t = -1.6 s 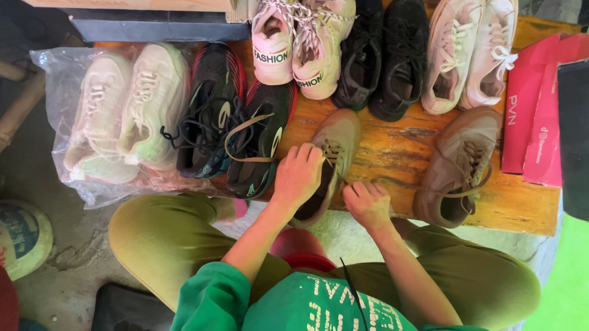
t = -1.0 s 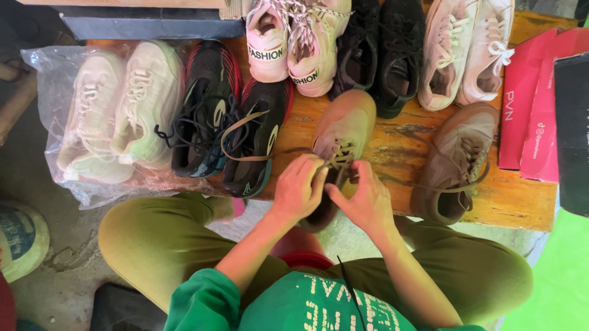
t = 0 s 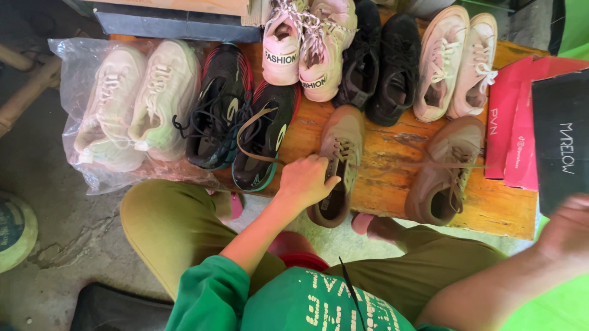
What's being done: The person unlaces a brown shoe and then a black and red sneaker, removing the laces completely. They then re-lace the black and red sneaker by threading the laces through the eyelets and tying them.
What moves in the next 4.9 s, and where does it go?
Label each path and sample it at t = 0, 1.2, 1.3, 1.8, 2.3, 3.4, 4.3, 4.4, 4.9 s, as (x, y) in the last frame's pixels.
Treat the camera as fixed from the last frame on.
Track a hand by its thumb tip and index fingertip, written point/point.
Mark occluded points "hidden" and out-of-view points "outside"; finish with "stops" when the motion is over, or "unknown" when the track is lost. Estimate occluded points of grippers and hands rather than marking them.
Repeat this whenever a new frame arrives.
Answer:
brown sneaker: (338, 165) (338, 166) (338, 166) (337, 163) (336, 163) (337, 164) (339, 164) (338, 163) (352, 167)
brown shoelace: (354, 162) (353, 164) (354, 165) (335, 159) (334, 158) (334, 155) (336, 158) (331, 161) (339, 159)
left hand: (338, 180)/(321, 168) (321, 168)/(321, 163) (327, 169)/(326, 163) (322, 165)/(329, 163) (321, 167)/(328, 163) (320, 157)/(322, 154) (320, 175)/(318, 175) (294, 187)/(292, 188) (319, 207)/(322, 207)
right hand: outside outside (566, 201)/(560, 209) (338, 175)/(336, 167) (340, 164)/(343, 163) (335, 174)/(338, 161) (352, 188)/(365, 194) (356, 188)/(366, 198) (376, 176)/(383, 188)

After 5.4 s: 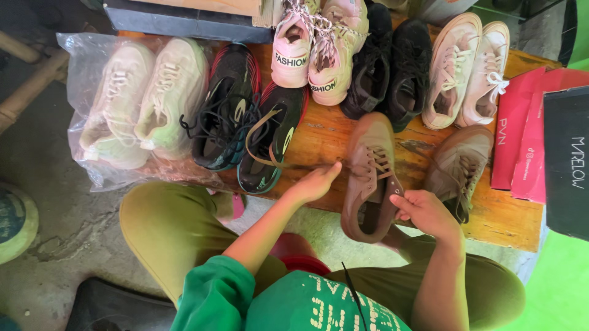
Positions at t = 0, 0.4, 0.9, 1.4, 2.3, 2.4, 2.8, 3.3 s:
brown sneaker: (370, 177) (353, 177) (353, 182) (351, 179) stops
brown shoelace: (361, 167) (346, 160) (346, 163) (360, 168) (369, 172) (361, 169) (369, 163) (352, 158)
left hand: (340, 161)/(335, 166) (336, 143)/(331, 149) (346, 159)/(345, 153) (261, 110)/(268, 106) (358, 177)/(360, 177) (341, 169)/(339, 167) (369, 172)/(379, 160) (336, 141)/(339, 144)
right hand: (393, 199)/(398, 213) (372, 197)/(387, 208) (338, 174)/(338, 163) (531, 167)/(519, 174) (540, 187)/(516, 190) (514, 176)/(487, 175) (368, 173)/(368, 168) (353, 194)/(367, 176)

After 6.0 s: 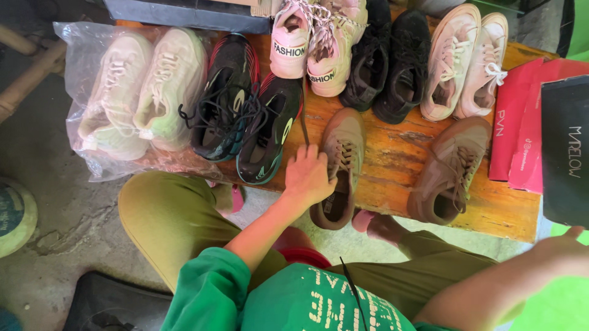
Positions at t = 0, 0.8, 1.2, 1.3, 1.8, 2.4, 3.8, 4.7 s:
brown sneaker: (339, 168) (346, 156) (357, 157) (364, 150) (367, 153) (340, 162) (339, 165) (339, 167)
brown shoelace: (347, 158) (352, 149) (359, 152) (366, 152) (372, 155) (345, 151) (344, 157) (347, 163)
left hand: (334, 180)/(322, 160) (344, 164)/(339, 141) (346, 182)/(345, 157) (349, 183)/(350, 163) (347, 186)/(359, 162) (339, 172)/(344, 160) (331, 173)/(317, 161) (290, 131)/(277, 120)
right hand: outside (354, 172)/(363, 154) (373, 175)/(383, 159) (383, 181)/(395, 165) (380, 183)/(388, 170) (354, 179)/(354, 171) (362, 180)/(359, 187) outside

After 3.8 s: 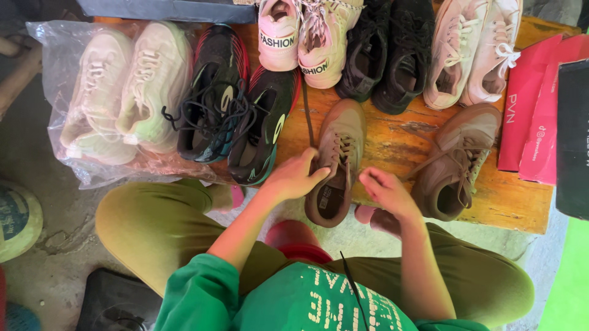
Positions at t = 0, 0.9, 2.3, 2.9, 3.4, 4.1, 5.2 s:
brown shoelace: (342, 153) (347, 157) (343, 153) (332, 158) (326, 165) (345, 156) (338, 162)
left hand: (328, 171)/(314, 158) (277, 135)/(262, 123) (329, 170)/(331, 169) (285, 127)/(283, 125) (211, 123)/(204, 112) (333, 158)/(321, 171) (263, 135)/(260, 129)
right hand: (363, 176)/(360, 183) outside (340, 170)/(342, 171) (343, 179)/(350, 153) (354, 181)/(368, 180) (364, 177)/(364, 178) (379, 173)/(380, 172)

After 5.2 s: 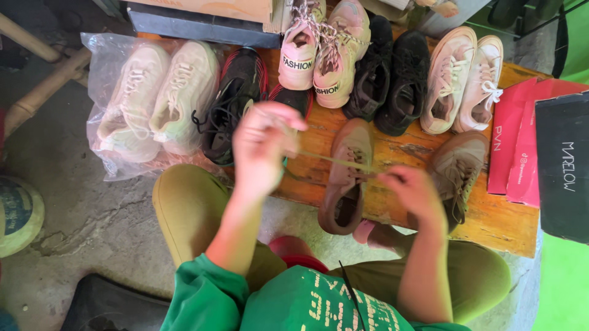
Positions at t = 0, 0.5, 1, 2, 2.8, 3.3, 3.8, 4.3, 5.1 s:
brown shoelace: (348, 162) (354, 166) (356, 164) (354, 167) (356, 170) (351, 168) (348, 169) (349, 169) (350, 158)
left hand: (293, 126)/(293, 121) (360, 161)/(360, 137) (356, 167)/(350, 163) (354, 188)/(353, 186) (351, 192)/(350, 154) (337, 194)/(327, 170) (338, 176)/(332, 170) (346, 129)/(347, 119) (364, 161)/(364, 157)
right hand: (380, 181)/(381, 181) (354, 182)/(355, 167) (366, 178)/(370, 168) (365, 189)/(361, 186) (426, 179)/(423, 179) unknown

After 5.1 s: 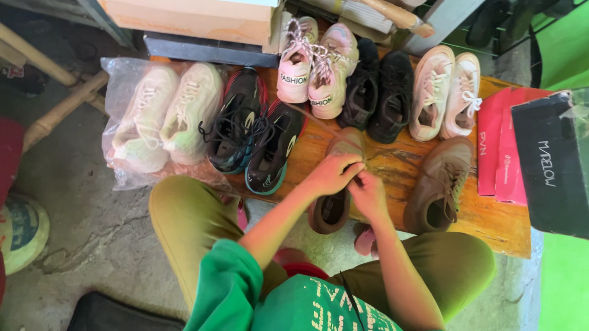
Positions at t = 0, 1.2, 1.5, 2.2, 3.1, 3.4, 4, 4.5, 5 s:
brown shoelace: (348, 165) (346, 176) (344, 175) (343, 177) (345, 176) (346, 177) (354, 172) (348, 173) (349, 172)
left hand: (361, 166)/(361, 163) (312, 180)/(303, 181) (284, 206)/(279, 198) (330, 182)/(331, 175) (339, 175)/(343, 178) (330, 165)/(333, 164) (353, 189)/(353, 175) (344, 178)/(340, 179) (346, 182)/(339, 176)
right hand: (348, 178)/(347, 177) (458, 174)/(438, 168) (465, 182)/(453, 174) (351, 192)/(356, 190) (349, 195)/(353, 195) (367, 200)/(367, 203) (380, 176)/(376, 171) (350, 183)/(347, 176) (347, 185)/(345, 177)

